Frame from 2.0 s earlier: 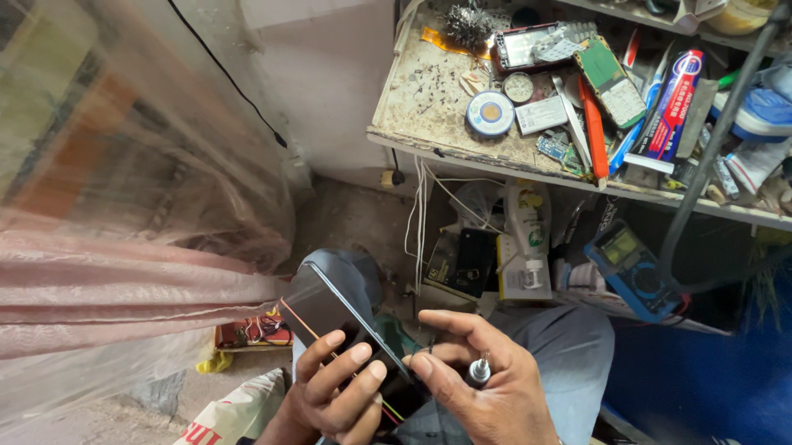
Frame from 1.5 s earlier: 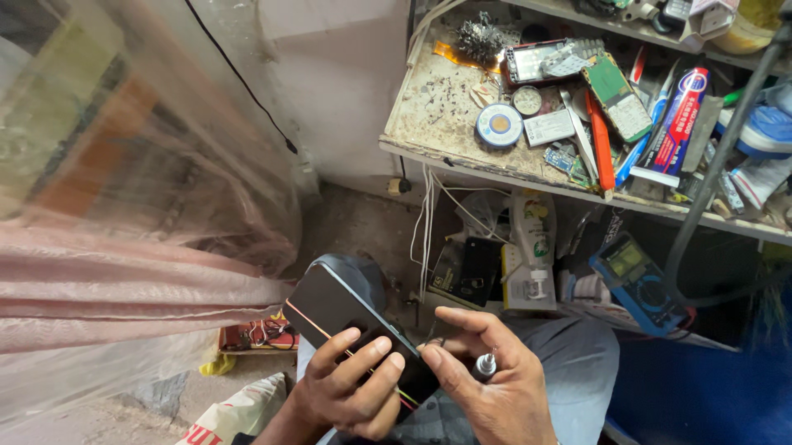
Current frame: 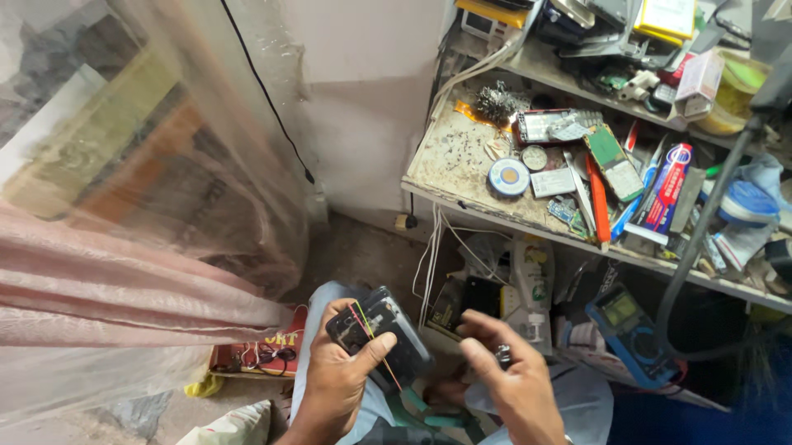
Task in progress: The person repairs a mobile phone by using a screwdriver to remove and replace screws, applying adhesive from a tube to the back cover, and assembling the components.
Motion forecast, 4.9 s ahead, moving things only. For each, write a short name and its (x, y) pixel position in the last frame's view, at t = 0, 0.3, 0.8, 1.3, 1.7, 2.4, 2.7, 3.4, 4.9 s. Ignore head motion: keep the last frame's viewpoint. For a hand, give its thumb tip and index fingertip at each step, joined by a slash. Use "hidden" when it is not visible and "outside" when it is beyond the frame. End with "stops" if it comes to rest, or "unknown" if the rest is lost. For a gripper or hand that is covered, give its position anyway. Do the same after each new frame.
opened smartphone with rubber bands: (379, 337) (403, 347) (392, 321) (395, 309) (396, 313) (391, 315) (391, 310) (386, 314) (400, 350)
silver precision screwdriver: (504, 355) (476, 373) (519, 283) (544, 171) (519, 151) (487, 139) (501, 132) (537, 112) (455, 345)
left hand: (391, 340)/(373, 310) (407, 337)/(398, 305) (397, 312)/(392, 283) (402, 306)/(397, 274) (402, 315)/(394, 280) (397, 316)/(388, 282) (397, 304)/(384, 273) (392, 302)/(358, 254) (402, 340)/(405, 338)
right hand: (467, 349)/(466, 321) (445, 374)/(439, 372) (510, 301)/(515, 259) (540, 180)/(543, 166) (498, 153)/(503, 146) (467, 141)/(483, 138) (466, 148)/(481, 153) (525, 109)/(536, 114) (455, 363)/(456, 322)

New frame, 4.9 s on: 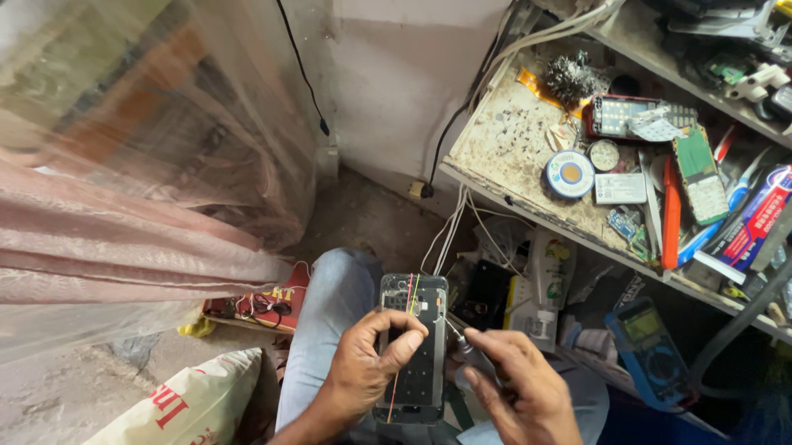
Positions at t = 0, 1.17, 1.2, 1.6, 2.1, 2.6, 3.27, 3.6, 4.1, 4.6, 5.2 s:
opened smartphone with rubber bands: (411, 349) (405, 343) (405, 343) (406, 340) (407, 333) (407, 330) (409, 329) (409, 328) (406, 328) (407, 329) (390, 316)
silver precision screwdriver: (474, 354) (457, 357) (457, 356) (450, 351) (454, 357) (449, 357) (446, 353) (449, 356) (448, 355) (443, 351) (449, 367)
left hand: (416, 339)/(418, 336) (408, 343)/(382, 277) (408, 343)/(380, 276) (408, 347)/(383, 283) (408, 346)/(393, 294) (405, 344)/(392, 298) (404, 345)/(391, 299) (405, 346)/(391, 301) (404, 346)/(388, 300) (402, 343)/(375, 285) (392, 303)/(346, 240)
right hand: (471, 372)/(479, 329) (451, 364)/(460, 344) (449, 363)/(458, 343) (443, 361)/(450, 342) (436, 354)/(448, 332) (436, 356)/(449, 325) (434, 355)/(447, 323) (436, 353)/(449, 316) (434, 353)/(447, 320) (438, 350)/(448, 323) (431, 387)/(415, 353)

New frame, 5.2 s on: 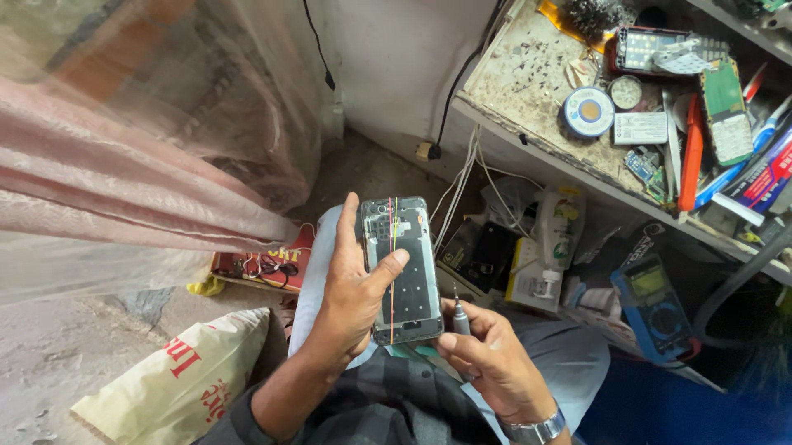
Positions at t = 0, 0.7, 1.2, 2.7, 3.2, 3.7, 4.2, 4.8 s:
opened smartphone with rubber bands: (402, 269) (401, 272) (401, 271) (404, 278) (404, 272) (394, 281) (384, 264) (365, 263)
silver precision screwdriver: (460, 321) (460, 321) (461, 324) (465, 326) (468, 322) (621, 226) (672, 88) (643, 7)
left hand: (405, 254)/(358, 193) (404, 256)/(358, 195) (404, 255)/(356, 195) (399, 267)/(387, 215) (388, 258)/(432, 224) (391, 264)/(410, 226) (378, 262)/(393, 232) (363, 263)/(371, 233)
right hand: (442, 338)/(426, 308) (446, 334)/(428, 312) (447, 345)/(426, 311) (444, 340)/(428, 314) (448, 335)/(430, 308) (593, 233)/(620, 194) (636, 103)/(656, 73) (593, 39)/outside

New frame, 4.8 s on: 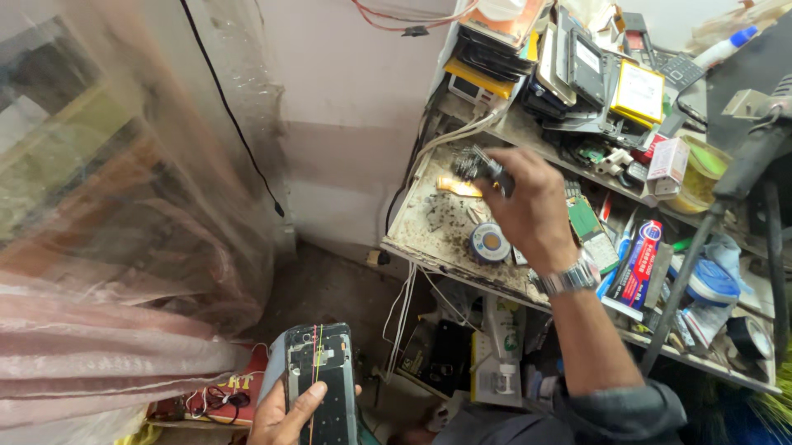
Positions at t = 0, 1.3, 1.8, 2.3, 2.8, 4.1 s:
opened smartphone with rubber bands: (321, 387) (361, 293) (425, 221) (424, 224) (422, 236) (422, 236)
silver precision screwdriver: (497, 172) (519, 245) (530, 238) stops
black phone back cover: (450, 357) (450, 357) (448, 346) (442, 352) (445, 348) (428, 431)
dark protective phone case: (450, 357) (450, 357) (448, 346) (442, 352) (444, 348) (428, 426)
left hand: (317, 388)/(325, 353) (361, 286)/(356, 251) (423, 221)/(411, 170) (423, 227)/(398, 181) (376, 240)/(354, 204) (395, 433)/(391, 375)
right hand: (476, 184)/(481, 155) (508, 245)/(520, 220) (439, 357)/(456, 354) (437, 368)/(459, 366) (424, 370)/(452, 364) outside

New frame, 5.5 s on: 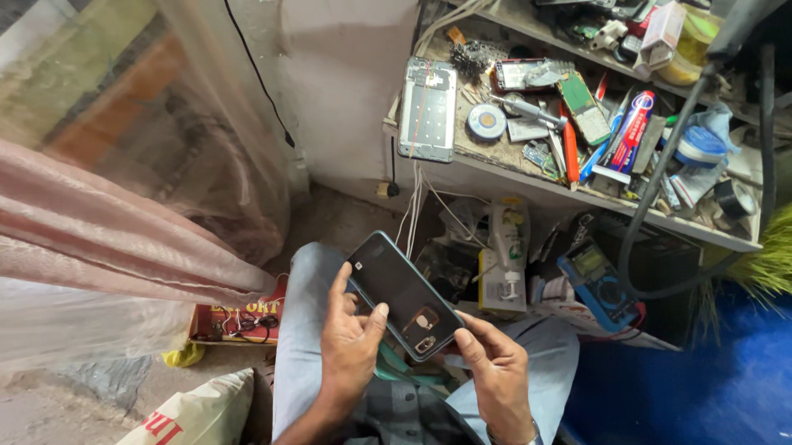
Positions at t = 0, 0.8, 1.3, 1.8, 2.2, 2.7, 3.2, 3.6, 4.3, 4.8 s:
opened smartphone with rubber bands: (428, 110) (428, 110) (428, 110) (428, 110) (408, 142) (358, 261) (353, 377) (190, 407) (356, 443) (415, 400)
black phone back cover: (403, 295) (407, 298) (538, 282) (491, 315) (464, 318) (464, 324) (465, 330) (465, 335) (465, 389) (481, 360)
dark protective phone case: (403, 295) (407, 298) (401, 274) (447, 258) (443, 276) stops
left hand: (386, 309)/(347, 263) (393, 317)/(354, 269) (387, 270)/(370, 253) (434, 246)/(423, 242) (388, 168)/(405, 182) (349, 294)/(369, 280) (365, 386)/(382, 336) (247, 355)/(257, 338) (369, 395)/(385, 351) (421, 378)/(422, 361)
right hand: (462, 335)/(452, 313) (460, 327)/(451, 317) (580, 320)/(565, 317) (533, 336)/(522, 326) (520, 321)/(508, 309) (505, 317)/(503, 311) (480, 282)/(481, 275) (498, 287)/(488, 271) (525, 363)/(506, 349) (538, 374)/(522, 359)

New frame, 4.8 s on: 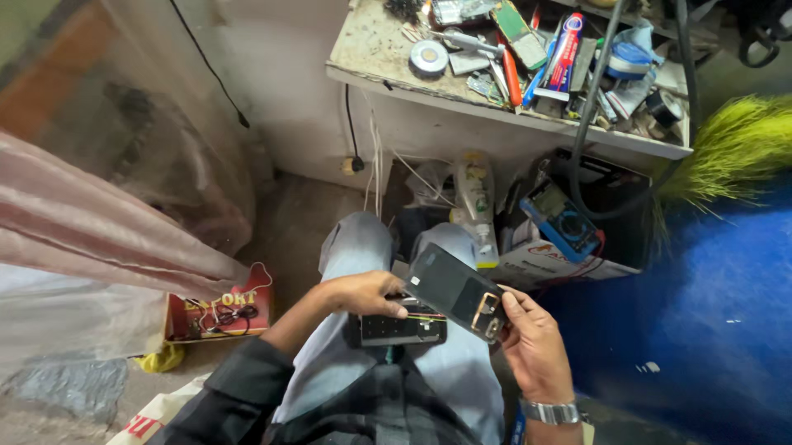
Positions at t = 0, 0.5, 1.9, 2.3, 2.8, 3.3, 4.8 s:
opened smartphone with rubber bands: (396, 324) hidden hidden (398, 296) (399, 298) hidden (422, 306)
black phone back cover: (458, 292) (418, 320) (423, 299) (498, 327) (464, 338) (421, 305) (387, 299)
red and blue adhesive tube: (562, 56) (562, 56) (562, 56) (562, 56) (562, 56) (562, 56) (464, 225)
left hand: (404, 316)/(405, 304) (400, 305)/(412, 295) (387, 296)/(399, 289) (389, 313)/(389, 291) (379, 308)/(381, 286) (407, 287)/(418, 291) (360, 265)/(379, 242)
right hand: (510, 295)/(496, 285) (463, 293)/(457, 284) (452, 303)/(441, 294) (518, 314)/(505, 307) (483, 338)/(501, 307) (437, 322)/(439, 281) (450, 262)/(443, 248)

